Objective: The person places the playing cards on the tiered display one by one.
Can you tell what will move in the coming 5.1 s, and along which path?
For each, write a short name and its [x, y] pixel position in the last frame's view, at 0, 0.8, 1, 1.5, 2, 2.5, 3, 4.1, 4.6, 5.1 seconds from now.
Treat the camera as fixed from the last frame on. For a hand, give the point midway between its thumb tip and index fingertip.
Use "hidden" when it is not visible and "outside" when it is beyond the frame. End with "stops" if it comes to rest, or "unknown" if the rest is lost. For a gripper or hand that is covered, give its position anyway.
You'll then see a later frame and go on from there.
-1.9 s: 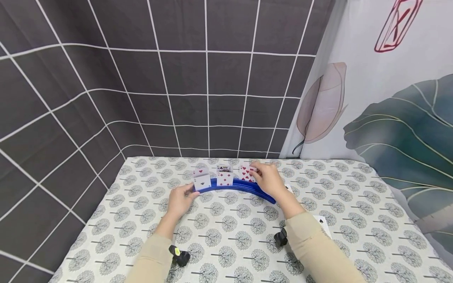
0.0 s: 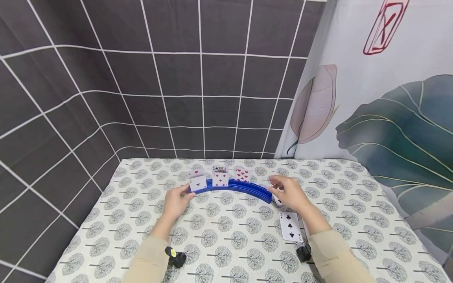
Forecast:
five of clubs playing card: [314, 226] [314, 226] [314, 226] [314, 226] [314, 226] [314, 226] [314, 229] [308, 208] [303, 196] [294, 190]
right hand: [273, 185] [286, 191] [289, 192] [295, 197] [301, 205] [306, 215] [313, 225] [312, 202] [312, 188] [304, 184]

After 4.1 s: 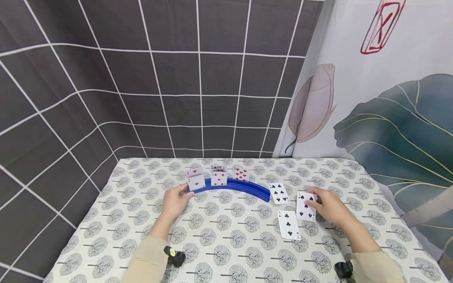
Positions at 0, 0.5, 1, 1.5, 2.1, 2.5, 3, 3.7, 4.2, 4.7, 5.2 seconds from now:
five of clubs playing card: [306, 206] [301, 194] [292, 189] [284, 183] [271, 181] [262, 181] [252, 179] [244, 180] [242, 180] stops
right hand: [310, 200] [310, 187] [302, 182] [294, 177] [280, 175] [271, 175] [261, 175] [252, 176] [249, 176] [250, 178] [263, 175]

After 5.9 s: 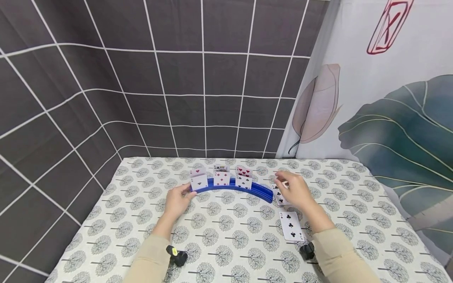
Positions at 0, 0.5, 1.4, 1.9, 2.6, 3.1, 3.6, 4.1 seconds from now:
seven of clubs playing card: [282, 196] [282, 196] [281, 193] [283, 194] [284, 191] [282, 183] [276, 177] [270, 177]
right hand: [280, 178] [282, 189] [283, 192] [287, 189] [291, 181] [290, 176] [284, 171] [278, 171]

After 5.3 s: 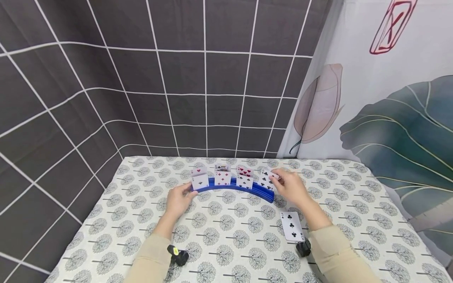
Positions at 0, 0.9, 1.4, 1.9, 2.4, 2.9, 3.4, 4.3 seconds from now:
three of clubs playing card: [292, 226] [292, 226] [292, 226] [292, 226] [292, 226] [289, 207] [285, 196] [272, 191]
right hand: [275, 176] [281, 190] [287, 202] [293, 217] [297, 223] [296, 206] [294, 194] [284, 190]

